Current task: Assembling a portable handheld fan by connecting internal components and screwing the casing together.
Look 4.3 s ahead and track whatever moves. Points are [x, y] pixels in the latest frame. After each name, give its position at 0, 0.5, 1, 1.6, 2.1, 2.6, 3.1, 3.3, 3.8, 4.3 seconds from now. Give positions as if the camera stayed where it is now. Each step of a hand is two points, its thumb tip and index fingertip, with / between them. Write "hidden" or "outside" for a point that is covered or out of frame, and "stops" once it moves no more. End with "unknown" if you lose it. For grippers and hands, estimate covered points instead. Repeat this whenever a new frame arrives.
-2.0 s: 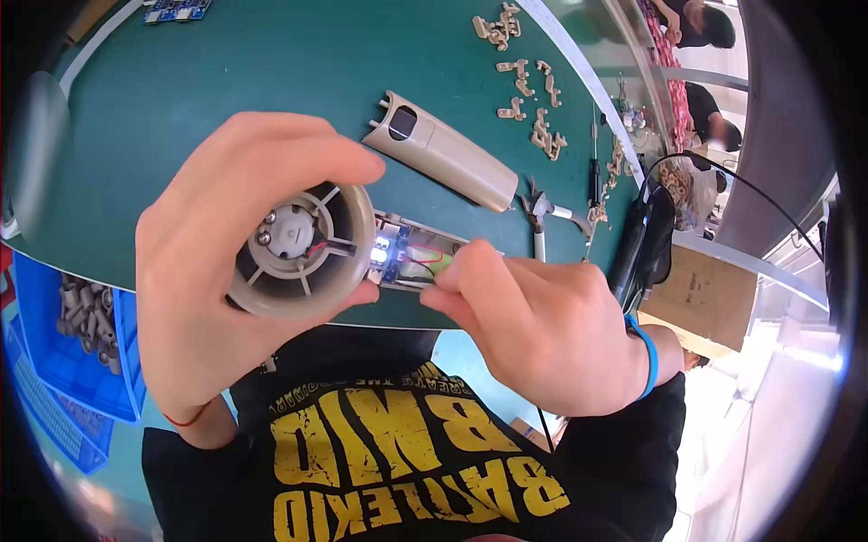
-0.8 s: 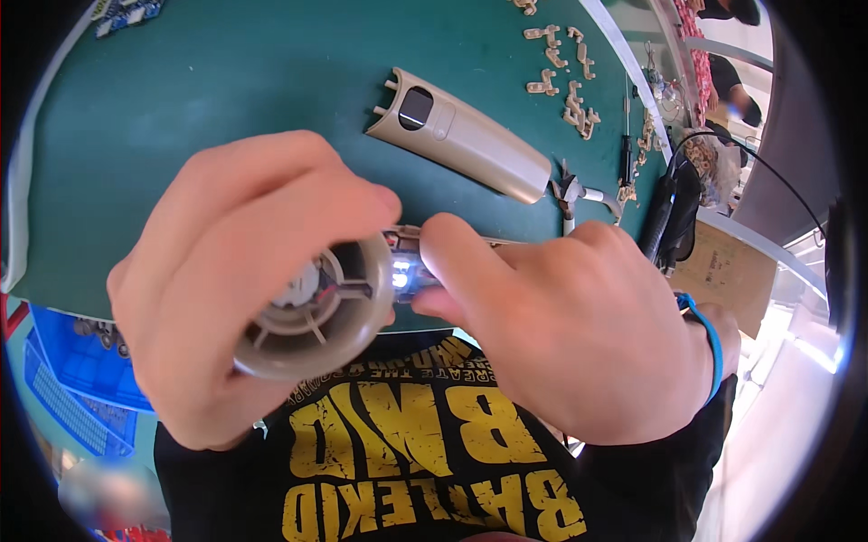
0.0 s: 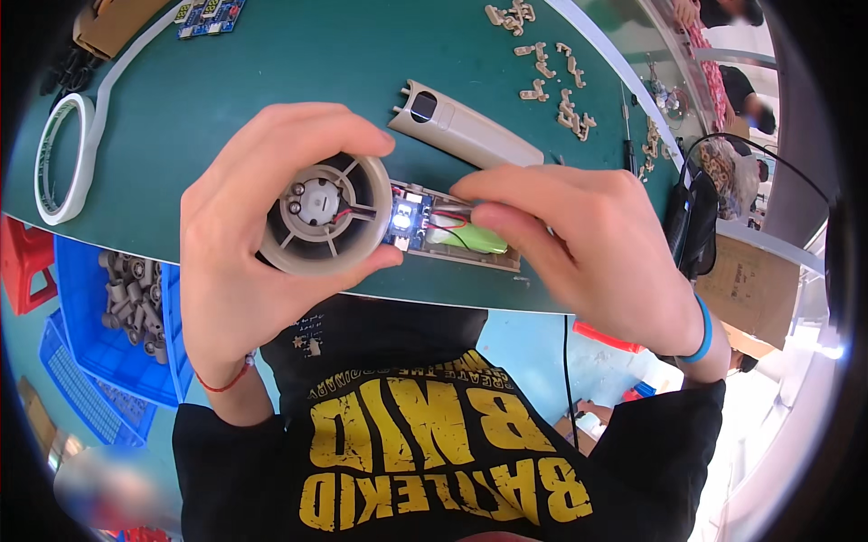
metal tweezers: [464, 207] [470, 218] [463, 218] hidden hidden hidden [442, 242] [437, 250] [439, 262] [437, 279]
left hand: [386, 254]/[369, 148] [389, 263]/[375, 155] [385, 265]/[373, 157] [389, 275]/[377, 167] [390, 276]/[373, 170] [376, 241]/[372, 148] [378, 249]/[366, 146] [380, 251]/[365, 144] [384, 266]/[364, 159] [388, 268]/[367, 155]
right hand: [496, 218]/[482, 195] [503, 219]/[477, 207] [498, 219]/[470, 208] [523, 237]/[486, 223] [507, 247]/[481, 220] [507, 271]/[495, 245] [479, 268]/[495, 255] [480, 275]/[492, 258] [482, 278]/[511, 275] [500, 292]/[503, 285]

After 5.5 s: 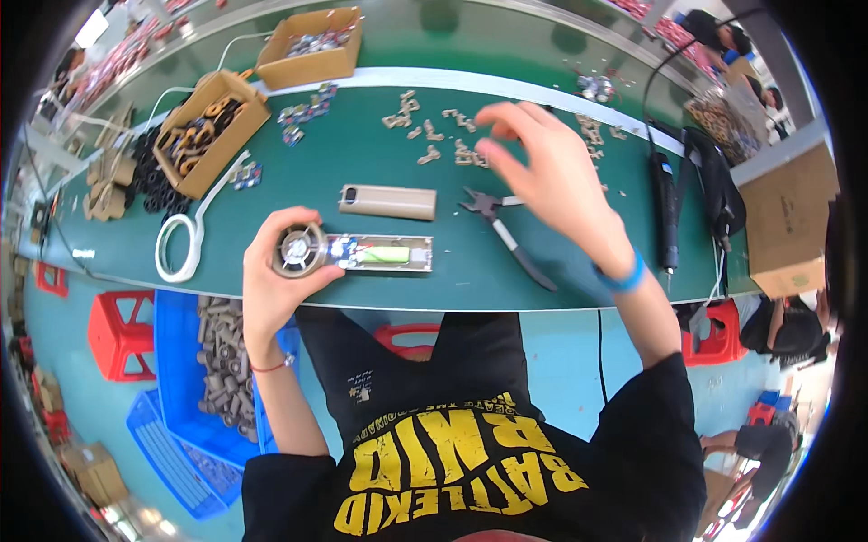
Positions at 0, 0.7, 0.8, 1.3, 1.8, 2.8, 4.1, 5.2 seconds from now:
beige handheld fan body: [342, 252] [346, 242] [340, 245] [343, 246] [342, 247] [327, 247] [274, 294] [282, 283]
beige handle cover with display window: [388, 202] [388, 202] [388, 202] [378, 193] [407, 179] [370, 251] [346, 280] [349, 289]
left hand: [341, 273]/[315, 219] [338, 261]/[317, 207] [336, 263]/[312, 210] [338, 267]/[315, 210] [342, 264]/[318, 212] [351, 281]/[321, 210] [343, 326]/[194, 258] [331, 319]/[152, 230]
right hand: [489, 150]/[489, 124] [465, 477]/[500, 462] [462, 477]/[498, 460] [372, 201]/[368, 173] [391, 177]/[406, 187] [370, 270]/[357, 236] [353, 327]/[335, 275] [334, 317]/[353, 316]

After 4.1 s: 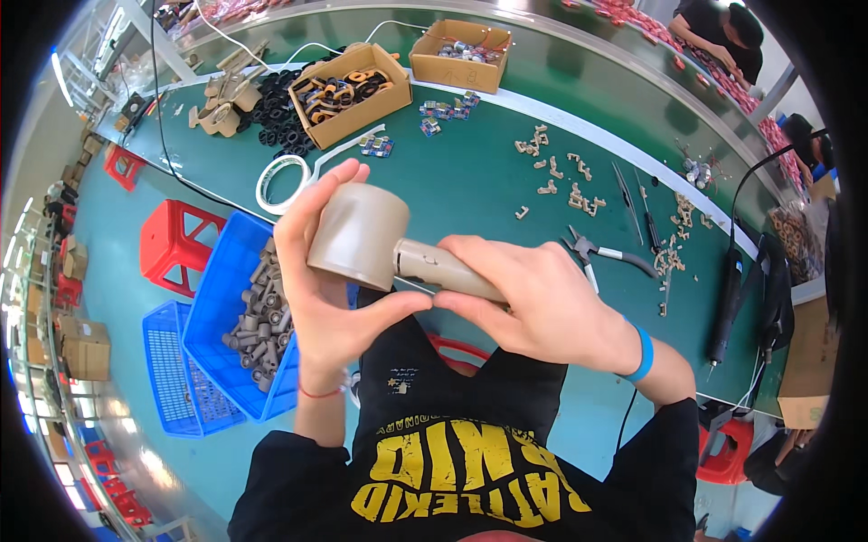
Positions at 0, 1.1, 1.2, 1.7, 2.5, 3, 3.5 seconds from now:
beige handheld fan body: [393, 252] [415, 242] [421, 239] [298, 246] [421, 253] [439, 265] [440, 260]
beige handle cover with display window: [454, 267] [469, 270] [473, 276] [335, 299] [440, 306] [456, 311] [454, 305]
small beige plastic button piece: [522, 213] [522, 213] [522, 213] [522, 213] [470, 293] [460, 297] [451, 286]
left hand: [445, 303]/[344, 187] [453, 287]/[302, 149] [433, 283]/[394, 172] [296, 267]/[346, 251] [447, 308]/[449, 235] [469, 318]/[455, 241] [457, 302]/[445, 236]
right hand: [447, 309]/[449, 258] [450, 288]/[455, 298] [454, 301]/[449, 292] [558, 206]/[548, 190] [484, 295]/[470, 278] [477, 301]/[473, 288] [466, 291]/[469, 278]

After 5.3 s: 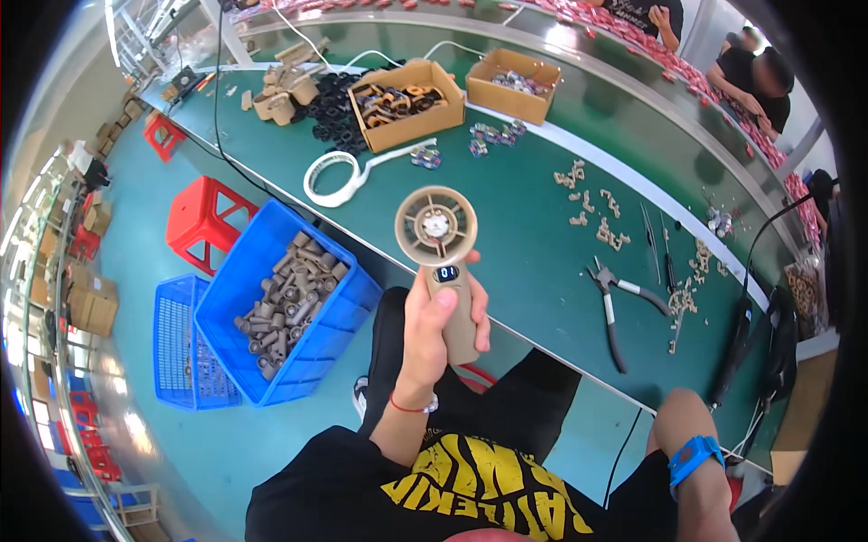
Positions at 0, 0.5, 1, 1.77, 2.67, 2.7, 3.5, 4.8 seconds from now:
beige handheld fan body: [443, 264] [421, 267] [454, 263] [421, 265] [455, 275] [457, 276] [438, 272] [433, 277]
beige handle cover with display window: [454, 314] [433, 308] [461, 313] [439, 309] [461, 314] [461, 314] [454, 315] [459, 324]
metal tweezers: [651, 241] [651, 241] [651, 241] [651, 241] [651, 241] [651, 241] [651, 241] [579, 309]
left hand: [446, 285]/[469, 254] [438, 292]/[450, 265] [454, 285]/[475, 253] [422, 283]/[453, 251] [478, 299]/[480, 266] [479, 299]/[480, 266] [464, 293]/[471, 263] [441, 320]/[475, 256]

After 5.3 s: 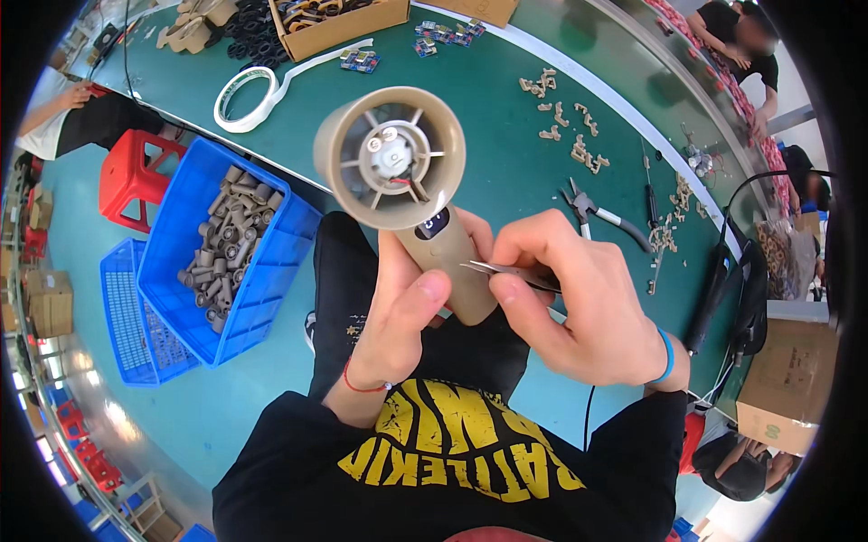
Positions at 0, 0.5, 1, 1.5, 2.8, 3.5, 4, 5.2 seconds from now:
beige handheld fan body: [418, 210] [405, 218] [403, 227] [404, 224] [402, 227] [395, 223] [383, 231] [392, 241]
beige handle cover with display window: [453, 264] [452, 275] [442, 281] [440, 279] [448, 281] [451, 271] [456, 271] [451, 279]
metal tweezers: [515, 275] [524, 260] [510, 281] [505, 280] [510, 281] [505, 278] [516, 268] [481, 281]
left hand: [440, 272]/[446, 189] [446, 283]/[454, 199] [446, 286]/[443, 183] [461, 285]/[450, 183] [466, 284]/[453, 189] [470, 284]/[457, 200] [465, 295]/[440, 195] [480, 294]/[466, 216]
right hand: [506, 276]/[503, 255] [502, 272]/[508, 252] [495, 284]/[496, 263] [492, 287]/[496, 265] [493, 287]/[500, 263] [487, 282]/[499, 265] [488, 277]/[505, 258] [508, 276]/[509, 278]

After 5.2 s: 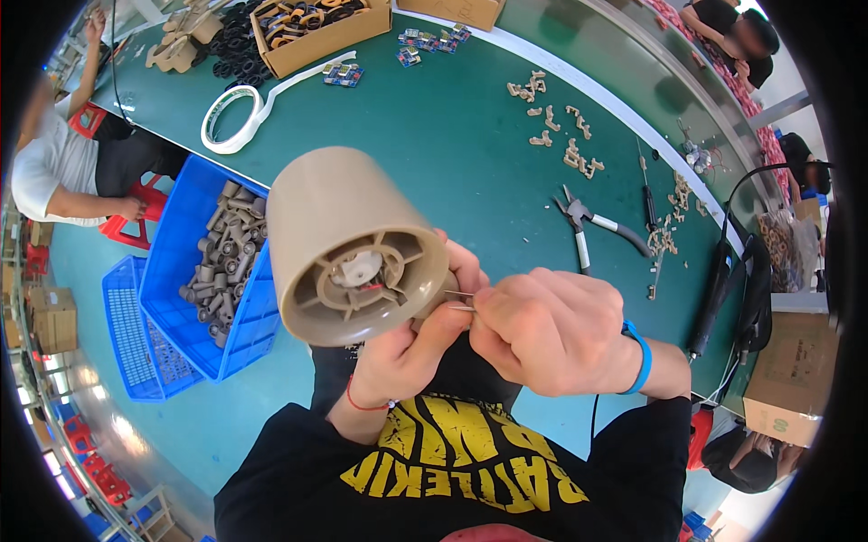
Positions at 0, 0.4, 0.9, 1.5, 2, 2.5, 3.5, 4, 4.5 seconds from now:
beige handheld fan body: [374, 264] [377, 250] [429, 218] [448, 195] [320, 225] [337, 274] [516, 163] [482, 171] [449, 169]
beige handle cover with display window: [437, 301] [436, 290] [446, 277] [469, 256] [359, 275] [372, 327] [518, 221] [494, 235] [470, 228]
metal tweezers: [468, 301] [482, 302] [500, 264] [542, 213] hidden hidden [697, 161] [693, 172] [689, 181]
left hand: [467, 314]/[450, 235] [466, 312]/[447, 221] [467, 272]/[450, 203] [488, 242]/[437, 187] [366, 269]/[346, 209] [383, 332]/[351, 244] [520, 173]/[538, 156] [479, 185]/[512, 174] [435, 176]/[483, 170]
right hand: [498, 293]/[497, 298] [484, 299]/[488, 299] [481, 276]/[487, 249] [499, 221]/[514, 213] [574, 115]/[583, 119] unknown

